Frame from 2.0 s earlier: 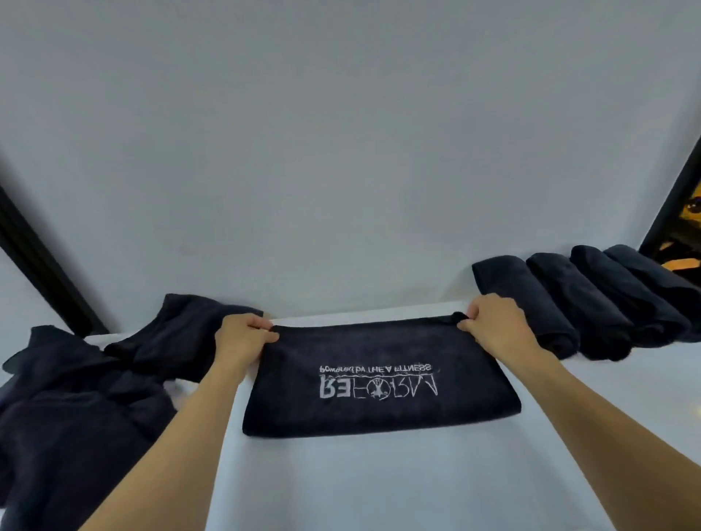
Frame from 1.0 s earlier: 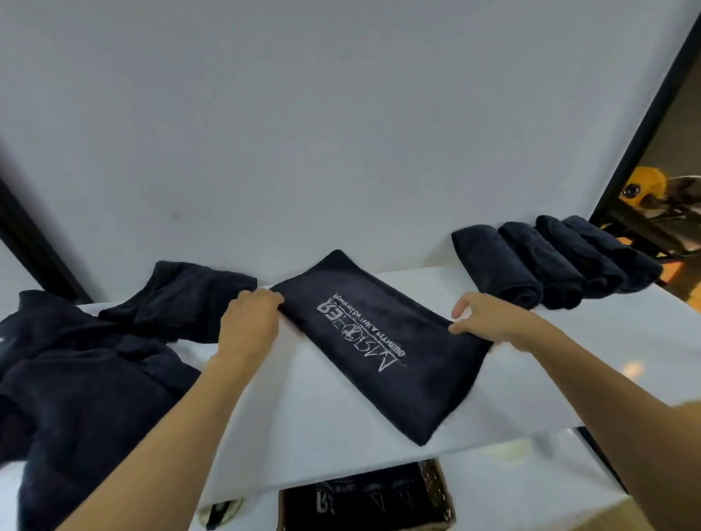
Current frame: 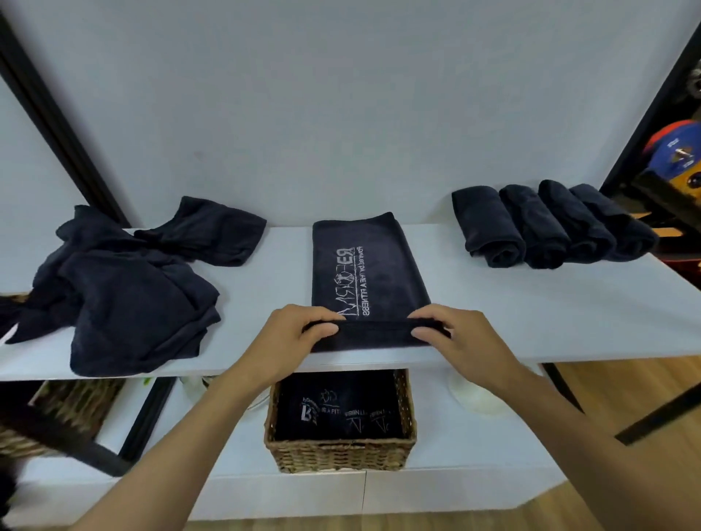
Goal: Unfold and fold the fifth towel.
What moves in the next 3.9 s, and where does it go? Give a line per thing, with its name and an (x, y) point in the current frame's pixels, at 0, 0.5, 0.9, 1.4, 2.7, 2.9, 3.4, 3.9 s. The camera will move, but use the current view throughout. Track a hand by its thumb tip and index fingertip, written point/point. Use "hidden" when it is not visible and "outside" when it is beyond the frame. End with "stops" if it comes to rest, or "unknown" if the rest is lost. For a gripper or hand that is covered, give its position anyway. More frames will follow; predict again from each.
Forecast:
navy towel with white logo: (367, 285) (367, 285) (367, 280) (367, 280) (368, 265) (367, 265) (370, 261) (368, 252)
left hand: (334, 325)/(346, 318) (328, 330)/(340, 335) (322, 336)/(333, 325) (322, 293)/(334, 293) (334, 254)/(339, 257) (334, 247)/(335, 252) (349, 242)/(338, 246) (357, 218)/(346, 224)
right hand: (415, 330)/(406, 320) (422, 338)/(415, 330) (423, 327)/(410, 320) (412, 310)/(407, 299) (403, 254)/(404, 249) (400, 257)/(394, 246) (394, 239)/(392, 244) (382, 233)/(382, 221)

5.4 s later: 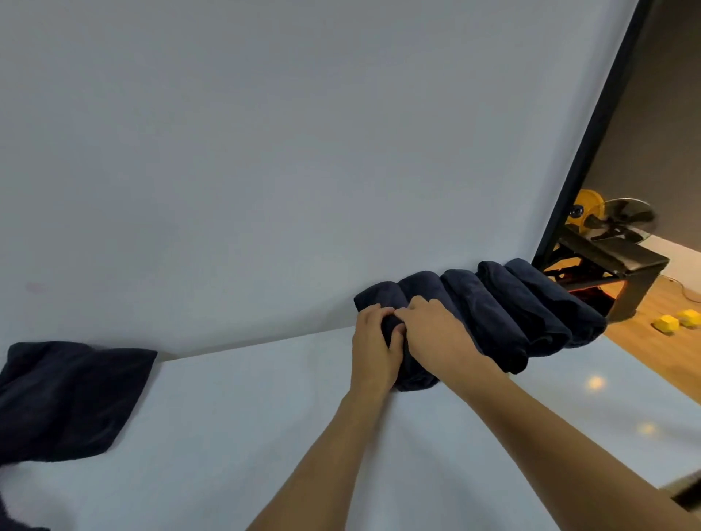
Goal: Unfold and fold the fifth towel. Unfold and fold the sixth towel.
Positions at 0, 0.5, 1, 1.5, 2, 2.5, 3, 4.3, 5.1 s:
navy towel with white logo: (394, 332) (386, 344) stops
navy towel with white logo: (71, 400) (71, 400) (58, 381) (39, 374) (159, 306) (206, 311) (193, 343) (190, 83) (44, 193)
left hand: (398, 326)/(395, 312) (329, 348)/(332, 333) outside outside (55, 164)/(42, 154) (132, 177)/(132, 179) (162, 178)/(139, 180) outside unknown
right hand: (406, 323)/(395, 312) (336, 332)/(315, 311) (36, 446)/(45, 415) (18, 328)/(29, 327) (98, 158)/(90, 162) (241, 227)/(225, 234) (132, 133)/(137, 153) outside unknown

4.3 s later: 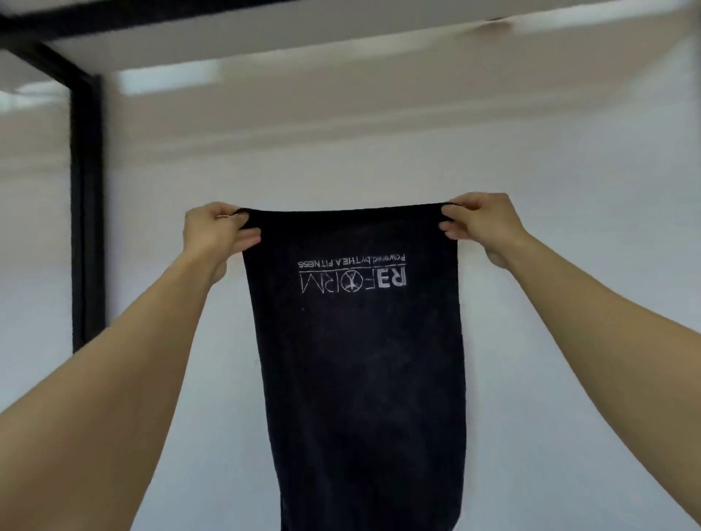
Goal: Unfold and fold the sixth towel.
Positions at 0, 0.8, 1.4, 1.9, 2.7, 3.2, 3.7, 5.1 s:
navy towel with white logo: (361, 367) outside outside outside outside outside outside outside
left hand: (242, 220)/(245, 218) (6, 307)/outside outside outside outside outside outside outside
right hand: (446, 211)/(444, 210) (582, 338)/(576, 336) outside outside outside outside outside outside

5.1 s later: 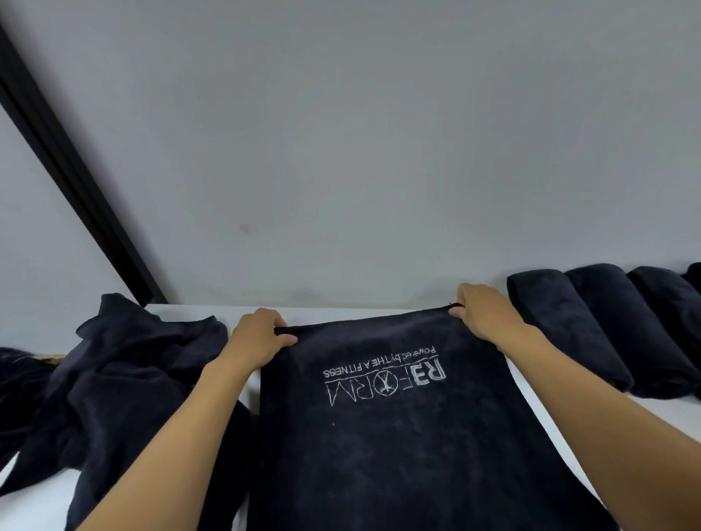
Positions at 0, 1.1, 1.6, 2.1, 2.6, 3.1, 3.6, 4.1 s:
navy towel with white logo: (394, 427) (402, 170) (428, 453) (407, 408) (398, 394) (409, 391) (403, 400) (392, 444)
left hand: (294, 336)/(284, 333) outside/(150, 4) (269, 380)/(264, 394) (302, 347)/(290, 360) (316, 327)/(312, 328) (318, 320)/(310, 309) (362, 480)/(366, 415) (358, 474)/(372, 459)
right hand: (452, 306)/(466, 307) outside (618, 391)/(590, 359) (492, 330)/(486, 331) (468, 344)/(473, 323) (490, 335)/(485, 313) (476, 450)/(471, 392) (410, 513)/(386, 498)

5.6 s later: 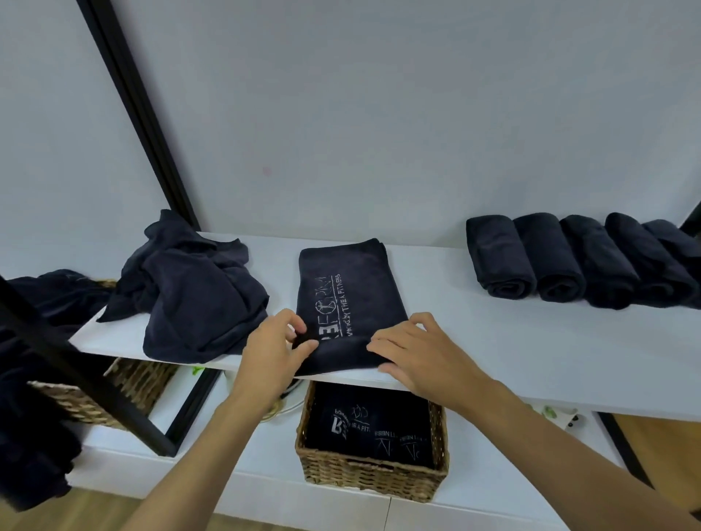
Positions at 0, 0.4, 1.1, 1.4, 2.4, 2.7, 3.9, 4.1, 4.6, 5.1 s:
navy towel with white logo: (348, 309) (345, 301) (341, 295) (344, 293) (349, 294) (345, 293) (352, 269) (347, 261) (368, 265) (457, 248)
left hand: (312, 338)/(304, 332) (321, 351)/(319, 345) (313, 361)/(310, 330) (310, 312)/(310, 319) (319, 309)/(321, 299) (320, 294)/(314, 298) (334, 277)/(336, 254) (334, 259)/(335, 254) (356, 245)/(349, 234) (453, 255)/(458, 239)
right hand: (380, 369)/(371, 350) (379, 335)/(362, 331) (370, 325)/(362, 309) (371, 304)/(371, 301) (377, 300)/(374, 293) (369, 306)/(369, 292) (366, 265)/(364, 257) (362, 251)/(359, 246) (365, 255)/(377, 252) (463, 245)/(468, 237)

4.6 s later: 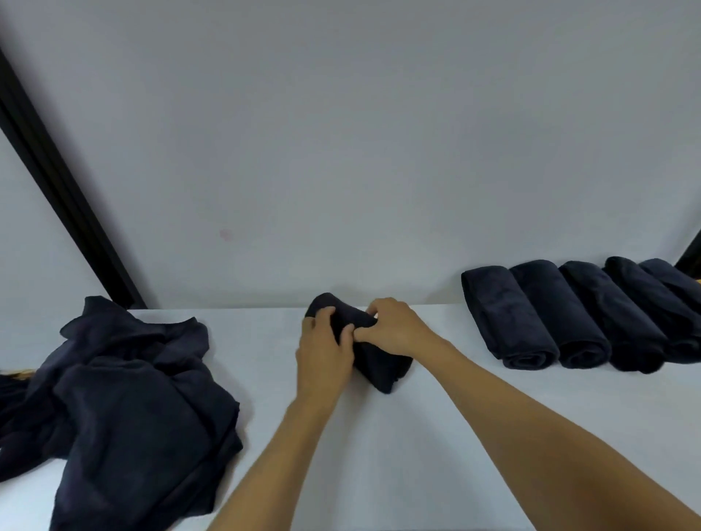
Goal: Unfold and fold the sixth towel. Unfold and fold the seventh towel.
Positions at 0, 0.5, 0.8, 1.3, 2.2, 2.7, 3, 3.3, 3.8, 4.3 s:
navy towel with white logo: (361, 346) (463, 314) (462, 313) (469, 338) stops
navy towel: (137, 432) (137, 432) (137, 432) (137, 432) (128, 432) (258, 442) (227, 360) (221, 307) (231, 170) (259, 51)
left hand: (344, 322)/(334, 306) (457, 322)/(459, 300) (463, 316)/(457, 305) (294, 367)/(302, 369) (131, 367)/(105, 355) (163, 136)/(185, 68) (168, 191)/(189, 148) (123, 137)/outside unknown
right hand: (356, 333)/(368, 324) (467, 310)/(471, 298) (471, 317)/(468, 306) (315, 364)/(300, 353) (65, 296)/(66, 295) (167, 19)/(169, 2) outside outside outside outside

